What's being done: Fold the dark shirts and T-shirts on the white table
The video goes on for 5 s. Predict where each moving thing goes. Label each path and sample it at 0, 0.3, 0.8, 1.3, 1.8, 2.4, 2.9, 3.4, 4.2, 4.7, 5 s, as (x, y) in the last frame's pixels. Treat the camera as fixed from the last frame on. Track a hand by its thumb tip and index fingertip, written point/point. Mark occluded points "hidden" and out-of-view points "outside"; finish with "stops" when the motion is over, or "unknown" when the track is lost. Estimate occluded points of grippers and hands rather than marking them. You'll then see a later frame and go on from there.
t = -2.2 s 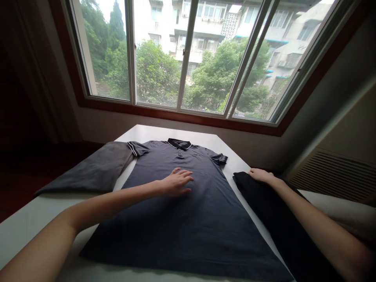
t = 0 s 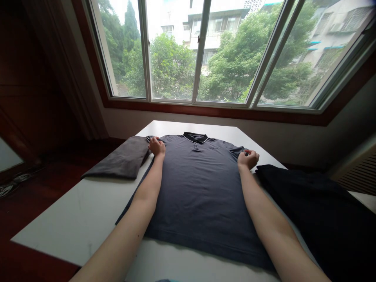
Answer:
left hand: (160, 142)/(160, 138) (162, 145)/(159, 141) (163, 145)/(161, 139) (163, 145)/(162, 139) (167, 146)/(169, 141) (168, 148)/(169, 143) (167, 146)/(171, 143) (167, 149)/(172, 146) (162, 144)/(163, 142) (166, 146)/(165, 145) (170, 145)/(171, 146)
right hand: (245, 154)/(245, 152) (239, 156)/(241, 155) (238, 156)/(240, 157) (239, 152)/(239, 152) (239, 152)/(238, 152) (240, 153)/(237, 152) (239, 153)/(237, 153) (240, 152)/(238, 153) stops

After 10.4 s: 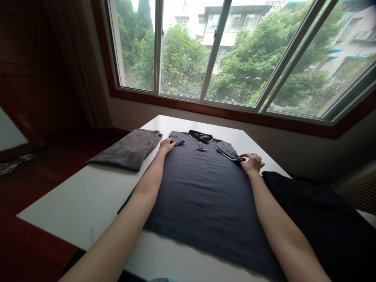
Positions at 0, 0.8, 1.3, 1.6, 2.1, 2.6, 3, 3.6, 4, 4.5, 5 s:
dark gray-blue polo shirt: (201, 181) (201, 181) (201, 181) (201, 181) (201, 181) (200, 181) (201, 181) (196, 180) (194, 178) stops
left hand: (175, 143)/(175, 144) (175, 144)/(175, 144) (175, 143)/(176, 144) (175, 143)/(175, 144) (175, 144)/(176, 144) (176, 144)/(176, 144) (174, 145)/(175, 144) (162, 141)/(163, 140) (161, 142)/(163, 141) (161, 142)/(160, 142) (162, 136)/(162, 136)
right hand: (242, 160)/(240, 156) (230, 154)/(229, 153) (232, 160)/(223, 154) (230, 159)/(226, 152) (232, 158)/(227, 156) stops

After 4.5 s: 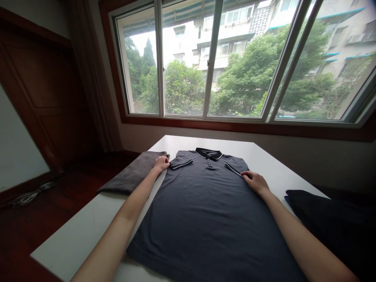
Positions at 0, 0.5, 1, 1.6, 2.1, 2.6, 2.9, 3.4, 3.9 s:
dark gray-blue polo shirt: (207, 202) (209, 199) (214, 197) (216, 197) (216, 197) (216, 193) (215, 190) (214, 190) (213, 196)
left hand: (168, 164)/(168, 164) (169, 157)/(169, 158) (195, 160)/(193, 159) (198, 163)/(193, 159) (183, 161)/(179, 158) (190, 158)/(187, 157) (188, 157)/(183, 154) (192, 157)/(187, 153) (200, 171)/(199, 164)
right hand: (244, 175)/(241, 175) (244, 175)/(241, 175) (245, 175)/(241, 175) (245, 175)/(240, 175) (245, 175)/(241, 175) (245, 175)/(241, 175) (245, 175)/(241, 175) (246, 177)/(241, 175) (258, 186)/(255, 173)

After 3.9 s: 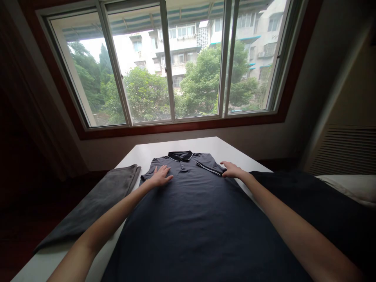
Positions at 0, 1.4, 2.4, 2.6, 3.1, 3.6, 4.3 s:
dark gray-blue polo shirt: (184, 203) (181, 206) (176, 213) stops
left hand: (173, 177)/(171, 169) (197, 195)/(198, 187) outside/(185, 273) outside/(170, 277) (112, 273)/(94, 281) (119, 267)/(95, 279) (123, 261)/(95, 279)
right hand: (224, 176)/(220, 165) (212, 168)/(208, 166) (191, 179)/(189, 174) (191, 179)/(189, 174) (193, 179)/(190, 176) (207, 174)/(208, 175) (208, 174)/(209, 173)

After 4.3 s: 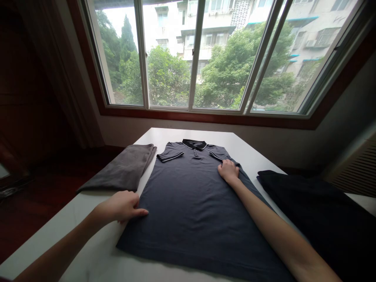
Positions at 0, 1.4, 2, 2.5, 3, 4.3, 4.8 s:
dark gray-blue polo shirt: (195, 188) (195, 188) (195, 188) (195, 188) (189, 187) (190, 185) (203, 185)
left hand: (149, 211)/(130, 217) (151, 210)/(132, 217) (151, 210)/(133, 216) (150, 210)/(134, 216) (132, 226)/(120, 223) (134, 235)/(143, 236) (192, 241)/(197, 243)
right hand: (221, 165)/(222, 164) (220, 165)/(219, 163) (218, 165)/(219, 163) (216, 165)/(218, 162) (200, 160)/(199, 157) (166, 152)/(164, 152) (186, 153)/(184, 151)

